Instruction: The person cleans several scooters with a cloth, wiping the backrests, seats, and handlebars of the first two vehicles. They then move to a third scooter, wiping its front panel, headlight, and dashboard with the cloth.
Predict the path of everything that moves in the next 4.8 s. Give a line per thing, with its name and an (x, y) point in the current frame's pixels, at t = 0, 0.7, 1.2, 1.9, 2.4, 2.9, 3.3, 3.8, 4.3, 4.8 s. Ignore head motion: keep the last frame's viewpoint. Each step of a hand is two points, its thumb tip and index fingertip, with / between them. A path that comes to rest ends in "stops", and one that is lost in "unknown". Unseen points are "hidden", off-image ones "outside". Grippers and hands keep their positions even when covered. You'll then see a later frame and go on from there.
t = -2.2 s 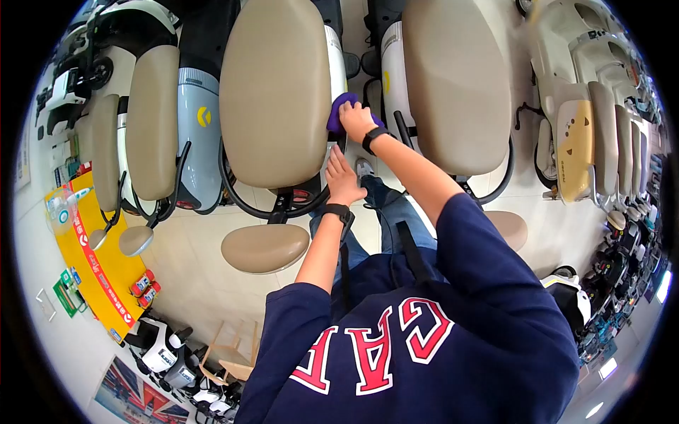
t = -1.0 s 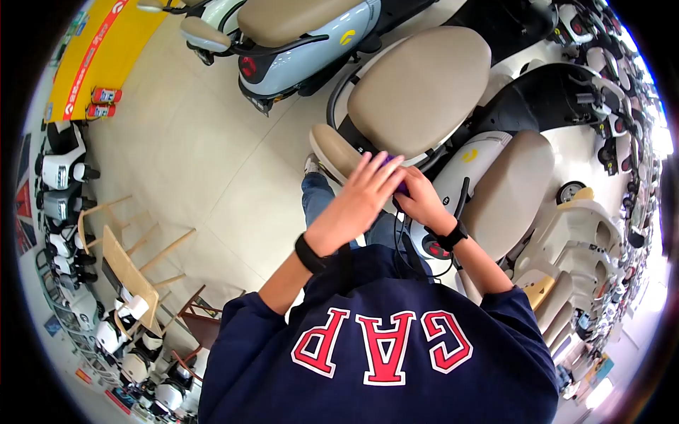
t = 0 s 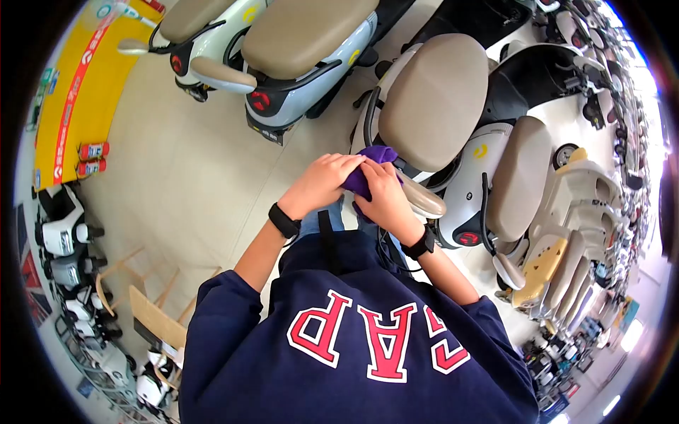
purple cloth: (369, 171) (326, 158) (374, 74) (380, 104) (383, 146) (384, 154) (367, 119) (373, 102) (372, 143) (385, 170)
left hand: (339, 182)/(363, 157) (303, 154)/(327, 135) (359, 66)/(377, 63) (358, 109)/(382, 99) (353, 159)/(378, 146) (357, 154)/(388, 151) (351, 112)/(380, 111) (355, 92)/(381, 96) (346, 142)/(377, 134) (361, 176)/(388, 168)
right hand: (358, 196)/(361, 164) (324, 173)/(331, 142) (367, 84)/(380, 75) (372, 111)/(385, 97) (371, 161)/(376, 148) (370, 165)/(377, 156) (359, 123)/(369, 116) (363, 105)/(374, 96) (361, 157)/(368, 145) (364, 197)/(373, 184)

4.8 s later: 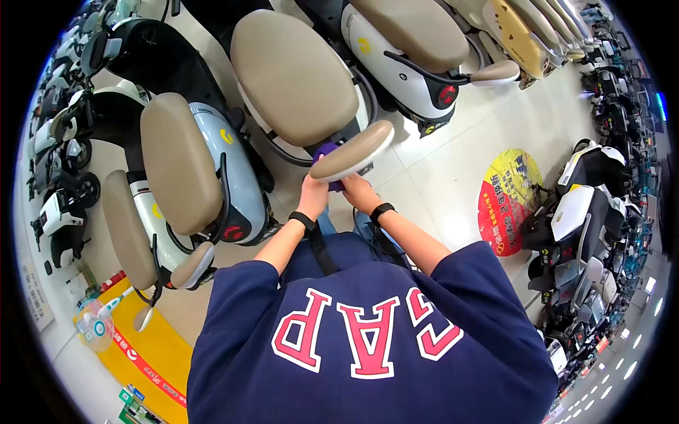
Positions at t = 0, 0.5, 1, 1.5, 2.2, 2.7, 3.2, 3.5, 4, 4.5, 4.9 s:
purple cloth: (329, 161) (410, 196) (491, 175) (520, 64) (521, 71) (525, 64) (500, 74) (461, 90) (414, 49) (391, 54) (412, 64)
left hand: (325, 185)/(328, 159) (401, 204)/(406, 188) (482, 171)/(492, 161) (522, 92)/(523, 70) (517, 85)/(510, 55) (527, 76)/(519, 50) (512, 93)/(494, 65) (469, 98)/(451, 79) (418, 60)/(400, 39) (401, 72)/(383, 56) (414, 85)/(405, 61)
right hand: (347, 191)/(337, 178) (416, 203)/(410, 190) (495, 182)/(494, 168) (527, 87)/(526, 72) (530, 77)/(527, 65) (530, 72)/(525, 56) (506, 90)/(498, 69) (467, 94)/(456, 82) (423, 51)/(406, 42) (400, 64)/(387, 56) (417, 79)/(408, 65)

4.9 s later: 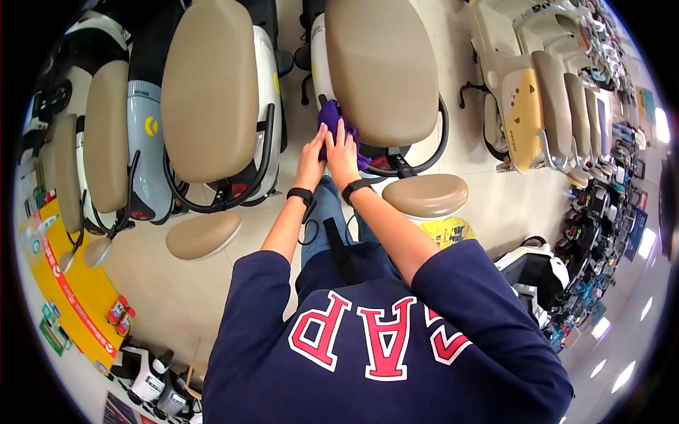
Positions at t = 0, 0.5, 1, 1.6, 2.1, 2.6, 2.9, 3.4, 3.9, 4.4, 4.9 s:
purple cloth: (336, 129) (365, 165) (384, 167) (351, 154) (365, 210) (456, 206) (474, 207) (484, 168) (442, 147) (455, 121) (430, 166)
left hand: (325, 156)/(326, 125) (347, 193)/(365, 160) (365, 197)/(386, 170) (328, 172)/(349, 145) (358, 223)/(364, 201) (445, 212)/(452, 196) (465, 221)/(476, 204) (475, 185)/(482, 162) (453, 153)/(447, 146) (454, 136)/(446, 121) (439, 188)/(431, 170)
right hand: (334, 150)/(331, 130) (364, 183)/(363, 163) (380, 190)/(387, 170) (350, 174)/(348, 151) (377, 210)/(363, 201) (459, 216)/(457, 199) (475, 219)/(476, 197) (490, 179)/(491, 162) (463, 148)/(457, 144) (463, 124)/(451, 117) (442, 172)/(428, 164)

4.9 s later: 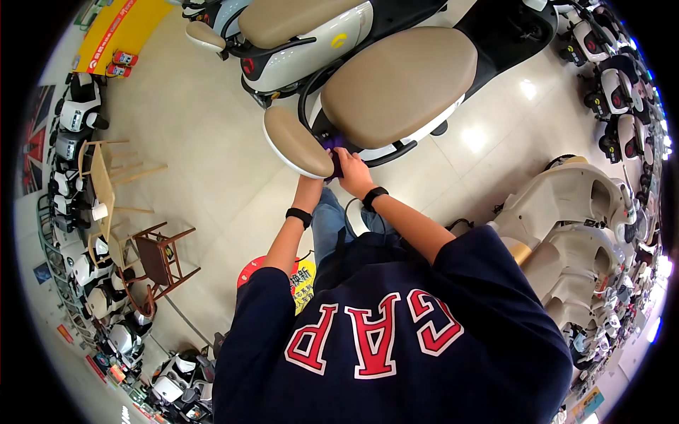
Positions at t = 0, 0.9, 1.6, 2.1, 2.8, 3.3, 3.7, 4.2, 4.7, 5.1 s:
purple cloth: (334, 154) (385, 164) (343, 163) (406, 153) (392, 90) (423, 85) (373, 84) (350, 82) (415, 49) (453, 32)
left hand: (322, 176)/(330, 153) (366, 172)/(377, 154) (333, 169)/(339, 149) (390, 167)/(391, 146) (393, 125)/(393, 92) (422, 115)/(425, 89) (375, 115)/(369, 93) (366, 106)/(345, 85) (433, 75)/(417, 54) (459, 55)/(457, 32)
right hand: (340, 176)/(335, 150) (388, 175)/(383, 151) (350, 176)/(343, 148) (410, 160)/(395, 140) (415, 106)/(394, 88) (442, 113)/(428, 85) (388, 122)/(369, 86) (368, 95)/(340, 78) (434, 66)/(416, 45) (472, 52)/(457, 28)

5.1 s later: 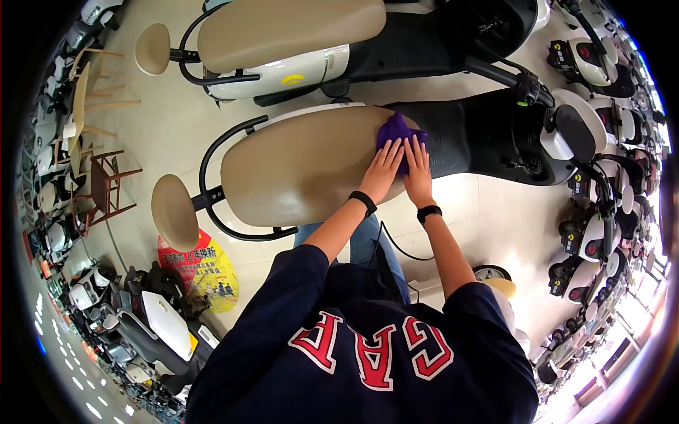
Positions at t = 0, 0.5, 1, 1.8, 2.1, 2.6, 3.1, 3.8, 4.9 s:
purple cloth: (401, 141) (335, 126) (355, 113) (419, 183) (423, 168) (317, 131) (229, 184) (273, 214) (421, 157)
left hand: (389, 171)/(403, 145) (320, 153)/(324, 123) (342, 129)/(349, 105) (416, 187)/(423, 182) (411, 179)/(426, 172) (295, 151)/(308, 130) (228, 216)/(222, 193) (276, 241)/(261, 209) (417, 191)/(429, 151)
right hand: (409, 172)/(406, 140) (333, 147)/(325, 115) (354, 125)/(350, 103) (405, 196)/(423, 180) (401, 186)/(429, 169) (313, 156)/(310, 121) (242, 209)/(215, 186) (289, 230)/(264, 215) (419, 187)/(431, 158)

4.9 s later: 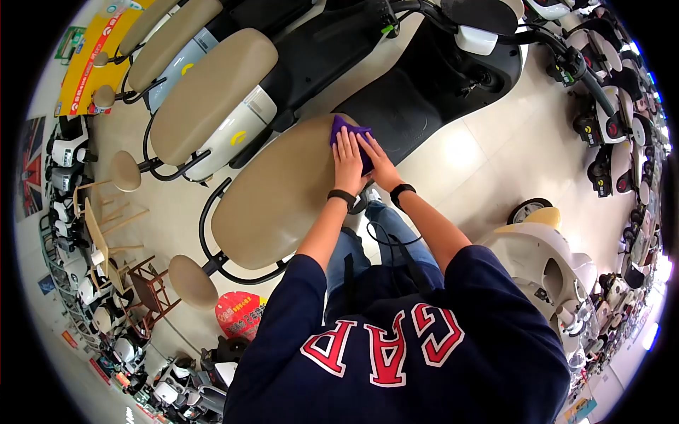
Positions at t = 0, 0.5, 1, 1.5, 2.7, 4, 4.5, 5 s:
purple cloth: (351, 141) (358, 180) (286, 245) (280, 287) (538, 96) outside (499, 11) (545, 25)
left hand: (369, 172)/(352, 131) (349, 201)/(362, 182) (279, 268)/(284, 253) (274, 292)/(267, 278) unknown
right hand: (369, 168)/(358, 136) (356, 212)/(364, 182) (285, 267)/(292, 246) (278, 293)/(271, 276) (540, 97)/(543, 86) (475, 15)/outside (501, 38)/(500, 7) (548, 42)/(546, 13)

